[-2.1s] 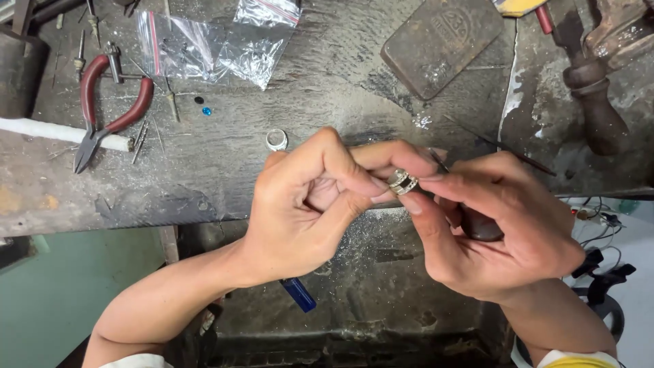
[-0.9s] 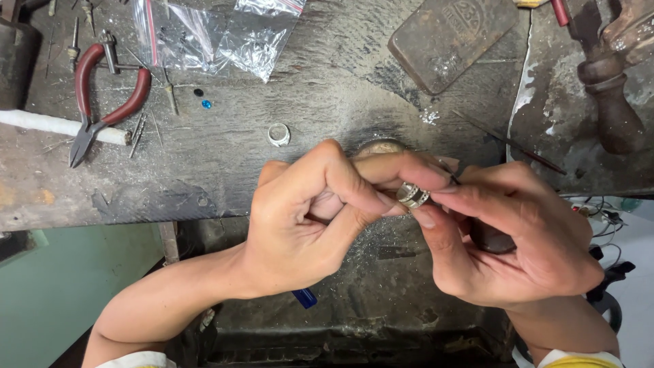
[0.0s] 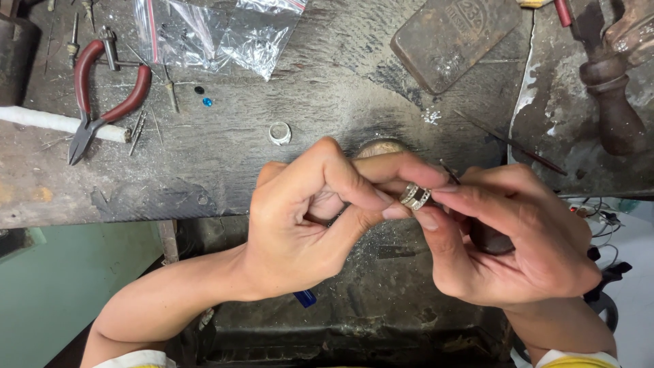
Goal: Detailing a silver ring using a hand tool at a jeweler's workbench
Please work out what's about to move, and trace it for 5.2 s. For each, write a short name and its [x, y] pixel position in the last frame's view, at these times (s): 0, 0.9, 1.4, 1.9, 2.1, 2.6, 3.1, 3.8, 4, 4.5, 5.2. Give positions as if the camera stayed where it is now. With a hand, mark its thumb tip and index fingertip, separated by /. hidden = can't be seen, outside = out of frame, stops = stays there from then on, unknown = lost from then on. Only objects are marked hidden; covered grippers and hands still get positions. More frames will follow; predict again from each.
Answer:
wide silver ring: [415, 197] [411, 183] [407, 178] [413, 147] [410, 151] [406, 151] [396, 148] [388, 143] [384, 141] [386, 126] [383, 125]
graver with round wooden handle: [484, 229] [480, 225] [479, 222] [488, 183] [481, 186] [480, 185] [521, 96] [509, 114] stops
thin dark metal pick: [511, 143] [511, 143] [511, 143] [511, 143] [511, 143] [511, 143] [511, 151] [511, 164] [511, 167] [444, 120] [435, 128]
left hand: [398, 198]/[376, 210] [405, 198]/[366, 193] [407, 196]/[368, 182] [424, 161]/[422, 142] [418, 166]/[415, 148] [410, 168]/[407, 142] [407, 165]/[378, 159] [405, 163]/[402, 132] [400, 159]/[394, 128] [386, 141]/[384, 116] [387, 140]/[359, 137]
right hand: [426, 204]/[447, 183] [427, 190]/[436, 176] [425, 187]/[431, 172] [451, 158]/[449, 138] [445, 159]/[440, 147] [446, 163]/[445, 144] [519, 94]/[496, 76] [487, 107]/[489, 110] [494, 152]/[481, 130] [463, 138]/[454, 113] [453, 144]/[450, 121]

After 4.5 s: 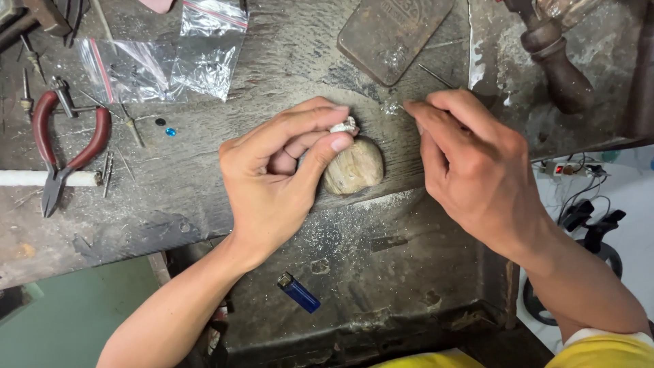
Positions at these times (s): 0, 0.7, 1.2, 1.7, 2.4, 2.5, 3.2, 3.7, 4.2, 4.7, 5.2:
wide silver ring: [343, 126] [340, 125] [343, 126] [351, 132] [370, 145] [377, 150] [381, 154] stops
thin dark metal pick: [406, 108] [400, 117] [413, 119] [397, 118] [399, 116] [400, 116] [409, 167] [396, 163] [390, 163] stops
left hand: [347, 140]/[340, 117] [348, 139]/[320, 141] [356, 144]/[349, 109] [371, 152]/[350, 114] [396, 160]/[379, 135] [402, 164]/[387, 143] [382, 164]/[391, 149] [387, 163]/[388, 154] [385, 162]/[386, 154] stops
right hand: [424, 123]/[411, 101] [417, 130]/[409, 109] [428, 126]/[426, 111] [422, 136]/[411, 113] [429, 130]/[413, 111] [430, 127]/[415, 110] [427, 163]/[417, 160] [422, 152]/[409, 153] [414, 157]/[401, 155] stops

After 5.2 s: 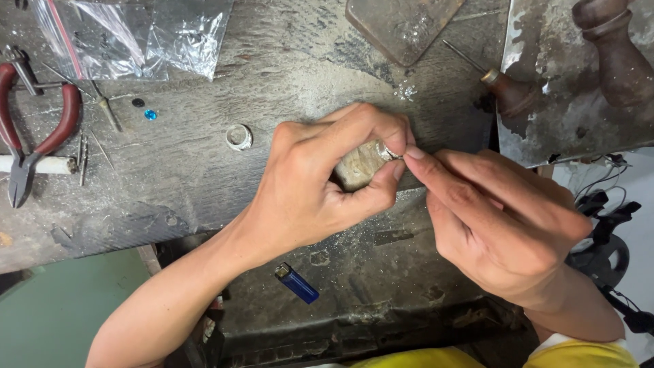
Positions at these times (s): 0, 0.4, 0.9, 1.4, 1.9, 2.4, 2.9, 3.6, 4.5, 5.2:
thin dark metal pick: [400, 157] [398, 159] [396, 160] [411, 154] [420, 139] [423, 15] [425, 91] [418, 94] [422, 105] [423, 110]
right hand: [434, 158]/[414, 154] [431, 160]/[414, 154] [429, 174]/[406, 156] [437, 154]/[427, 148] [458, 138]/[432, 132] [479, 22]/[430, 9] [452, 113]/[438, 85] [449, 118]/[431, 89] [452, 119]/[436, 106] [461, 129]/[433, 106]

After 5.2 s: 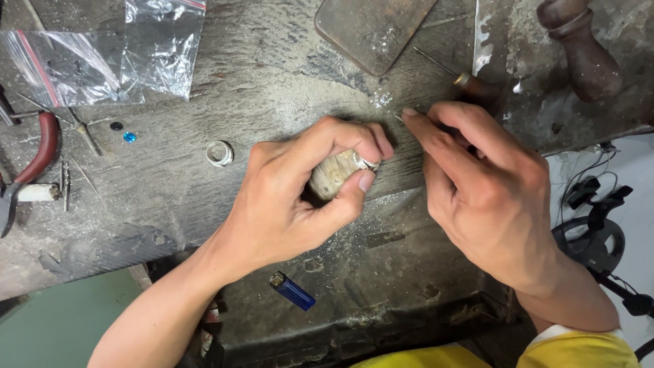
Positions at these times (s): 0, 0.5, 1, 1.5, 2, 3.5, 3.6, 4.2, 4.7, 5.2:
thin dark metal pick: [399, 118] [402, 118] [391, 174] [373, 167] [371, 167] [375, 166] [386, 163] [394, 50] [390, 115] [393, 116]
right hand: [437, 134]/[407, 114] [434, 134]/[416, 116] [418, 172]/[405, 170] [401, 172]/[389, 166] [409, 173]/[385, 159] [406, 195]/[389, 170] [418, 179]/[402, 163] [436, 51]/[400, 40] [429, 137]/[399, 115] [426, 129]/[403, 111]

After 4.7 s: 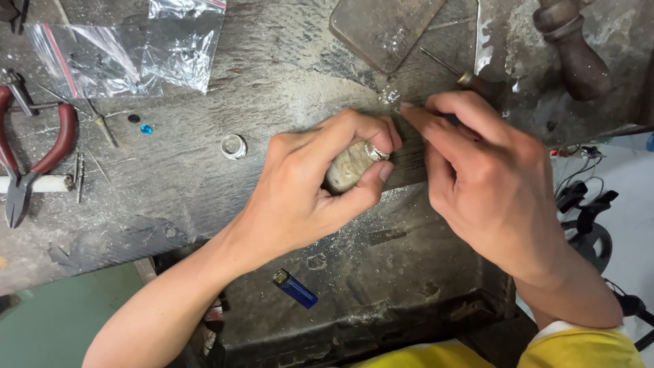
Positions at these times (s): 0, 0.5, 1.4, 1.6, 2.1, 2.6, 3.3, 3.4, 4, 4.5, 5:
thin dark metal pick: [398, 110] [400, 111] [409, 111] [418, 144] [389, 161] [381, 158] [379, 157] [379, 158] [381, 159] stops
left hand: [383, 162]/[382, 147] [384, 162]/[384, 147] [383, 160]/[386, 147] [379, 160]/[388, 150] [384, 163]/[378, 148] [391, 164]/[377, 150] [381, 160]/[375, 151] [381, 162]/[373, 150] [377, 163]/[375, 158] [374, 162]/[375, 157] [381, 163]/[377, 153]
right hand: [434, 131]/[406, 110] [431, 124]/[410, 105] [434, 122]/[427, 107] [449, 150]/[441, 147] [431, 159]/[401, 155] [413, 158]/[396, 150] [407, 165]/[392, 151] [405, 165]/[390, 152] [418, 176]/[391, 160] [408, 184]/[394, 157] [409, 167]/[395, 157]

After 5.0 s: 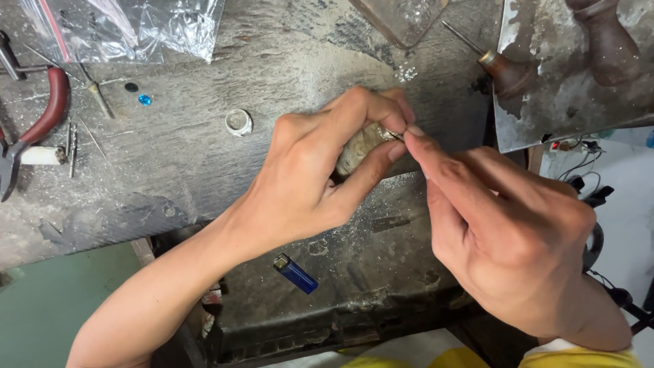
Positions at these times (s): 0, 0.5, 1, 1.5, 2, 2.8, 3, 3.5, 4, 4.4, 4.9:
wide silver ring: [388, 133] [386, 135] [389, 135] [399, 125] [402, 123] [398, 122] [399, 123] [401, 122] [376, 92] [368, 88] [369, 94]
thin dark metal pick: [399, 137] [397, 137] [401, 133] hidden hidden outside [429, 7] [432, 81] [418, 75] [415, 92] [391, 116]
left hand: [397, 142]/[394, 131] [392, 143]/[394, 135] [401, 143]/[399, 129] [390, 130]/[406, 110] [392, 130]/[401, 109] [387, 126]/[400, 106] [387, 128]/[400, 107] [391, 127]/[404, 103] [365, 102]/[370, 80] [356, 100]/[362, 74] [361, 104]/[368, 80]
right hand: [424, 150]/[411, 138] [436, 163]/[409, 139] [434, 166]/[413, 133] [446, 144]/[421, 126] [469, 97]/[448, 78] [477, 0]/outside [462, 15]/[442, 1] [459, 110]/[447, 74] [444, 109]/[431, 74] [429, 107]/[417, 64] [401, 96]/[405, 89]

